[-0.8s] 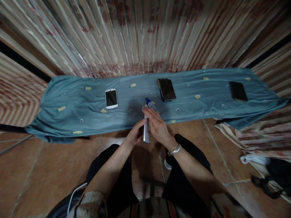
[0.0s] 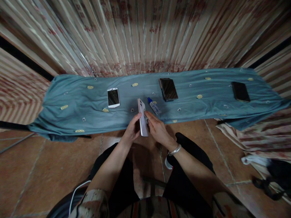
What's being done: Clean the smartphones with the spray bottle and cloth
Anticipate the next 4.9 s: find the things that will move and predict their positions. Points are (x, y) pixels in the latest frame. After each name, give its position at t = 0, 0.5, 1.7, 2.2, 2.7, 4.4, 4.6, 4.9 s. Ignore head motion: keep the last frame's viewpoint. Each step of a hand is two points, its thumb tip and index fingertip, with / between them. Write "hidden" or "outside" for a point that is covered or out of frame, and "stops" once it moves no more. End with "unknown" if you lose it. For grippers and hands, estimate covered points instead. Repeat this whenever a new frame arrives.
black-screen smartphone with silver back: (142, 117) (136, 114) (163, 103) (167, 97) (170, 93) (169, 90) stops
small white cleaning cloth: (146, 119) (145, 132) (173, 126) (178, 115) (176, 109) (174, 105) (175, 106) (179, 106)
left hand: (142, 113)/(146, 114) (136, 109)/(140, 108) (168, 99)/(159, 98) unknown
right hand: (149, 122)/(143, 111) (148, 134)/(139, 124) (171, 116)/(166, 114) (178, 104)/(176, 108) (175, 102)/(175, 104) (175, 96)/(175, 100) (177, 96)/(176, 101) (181, 97)/(180, 100)

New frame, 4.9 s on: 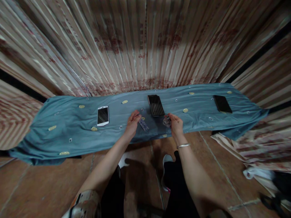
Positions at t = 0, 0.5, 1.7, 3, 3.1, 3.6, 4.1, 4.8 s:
small white cleaning cloth: (166, 121) (138, 125) (124, 129) (128, 131) (132, 132) (127, 137) (124, 127) (122, 127)
clear spray bottle with blue cap: (144, 125) (144, 125) (141, 121) (141, 123) (140, 124) (137, 129) (136, 127) (132, 135)
left hand: (141, 116)/(139, 111) (134, 124)/(137, 127) (128, 133)/(126, 129) (126, 131)/(124, 132) (126, 130)/(127, 131) (126, 130)/(128, 131) (121, 129)/(121, 127) (125, 130)/(125, 129)
right hand: (167, 113)/(167, 116) (137, 122)/(137, 121) (140, 123)/(140, 116) (134, 117)/(138, 117) (134, 116)/(137, 117) (128, 128)/(130, 122) (133, 120)/(132, 120) (126, 128)/(125, 124)

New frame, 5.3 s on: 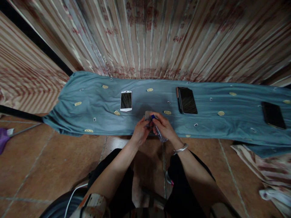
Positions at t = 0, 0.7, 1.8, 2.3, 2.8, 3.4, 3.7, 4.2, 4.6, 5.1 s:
white smartphone: (126, 101) (126, 101) (126, 101) (127, 101) (127, 101) (148, 108) (153, 115) (156, 118) (157, 121) (153, 121)
small white cleaning cloth: (148, 117) (148, 118) (151, 123) (155, 124) (157, 120) (162, 117) (163, 120) (163, 124) (168, 126) (166, 118)
clear spray bottle with blue cap: (159, 129) (162, 127) (173, 111) stops
left hand: (151, 121)/(150, 120) (148, 119)/(149, 117) (146, 116)/(149, 119) unknown
right hand: (152, 119)/(149, 115) (156, 118)/(152, 110) (154, 120)/(154, 120) (156, 119)/(157, 122) (161, 117)/(162, 120) (169, 112)/(169, 115) (165, 112)/(166, 117) (161, 114)/(164, 118) (164, 115)/(165, 117) (169, 111)/(168, 116)

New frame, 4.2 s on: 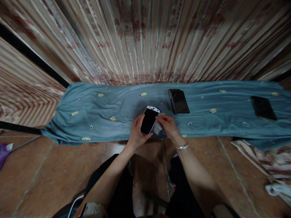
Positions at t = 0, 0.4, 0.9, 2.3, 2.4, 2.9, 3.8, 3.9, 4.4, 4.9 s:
white smartphone: (149, 121) (150, 124) (147, 125) (147, 124) (148, 124) (150, 127) (151, 127) (152, 127) (150, 126) (148, 125)
small white cleaning cloth: (157, 127) (162, 127) (160, 120) (146, 120) (146, 119) (150, 115) (153, 114) (153, 114) stops
left hand: (153, 134)/(145, 115) (139, 119)/(148, 124) (137, 122)/(152, 122) (141, 120)/(151, 120) (142, 121)/(151, 120) (147, 124)/(153, 122) (149, 125)/(155, 121) (148, 125)/(155, 121) (148, 124)/(153, 120) (144, 122)/(151, 118)
right hand: (154, 117)/(158, 121) (157, 118)/(159, 120) (161, 113)/(162, 118) (148, 132)/(140, 123) (148, 131)/(141, 122) (153, 124)/(146, 115) (157, 121)/(152, 110) (157, 121)/(153, 110) (159, 120)/(155, 109) (158, 122)/(153, 113)

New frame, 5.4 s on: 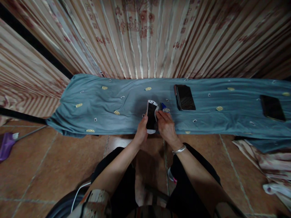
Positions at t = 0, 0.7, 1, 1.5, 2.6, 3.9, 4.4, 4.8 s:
white smartphone: (151, 117) (145, 113) (143, 111) (143, 111) (143, 112) (147, 113) (151, 117) (155, 120)
small white cleaning cloth: (156, 113) (151, 118) (150, 123) (148, 123) (146, 123) (154, 123) (158, 115) (163, 112)
left hand: (148, 114)/(154, 111) (141, 112)/(146, 112) (137, 110)/(145, 109) (141, 109)/(143, 106) (140, 110)/(145, 108) (142, 112)/(149, 113) (146, 114)/(153, 114) (152, 117)/(157, 116)
right hand: (159, 119)/(154, 112) (154, 126)/(148, 118) (153, 128)/(147, 121) (150, 130)/(144, 122) (148, 128)/(143, 122) (157, 121)/(152, 117) (160, 116)/(157, 110) (165, 112)/(161, 106)

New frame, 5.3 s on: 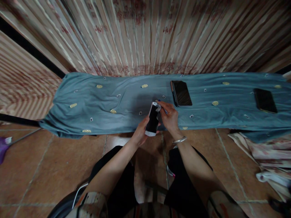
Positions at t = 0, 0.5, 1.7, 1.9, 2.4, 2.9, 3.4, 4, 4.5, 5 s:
white smartphone: (153, 119) (153, 121) (146, 114) (148, 115) (150, 120) (150, 119) (149, 116) (145, 114) (141, 111) (144, 111)
small white cleaning cloth: (158, 108) (156, 109) (143, 121) (145, 114) (152, 106) (153, 105) (155, 107) (151, 112) (146, 118) (143, 122)
left hand: (150, 116)/(154, 113) (148, 114)/(157, 114) (133, 108)/(150, 111) (138, 110)/(152, 111) (143, 113)/(155, 108) (142, 112)/(153, 108) (142, 112)/(151, 108) (137, 110)/(148, 107) (132, 107)/(144, 108) (131, 108)/(146, 106)
right hand: (161, 107)/(156, 102) (159, 109)/(151, 103) (146, 129)/(138, 122) (148, 125)/(141, 117) (153, 116)/(146, 106) (155, 115)/(150, 105) (156, 116)/(152, 105) (152, 120)/(146, 111) (148, 128)/(141, 119) (144, 132)/(137, 123)

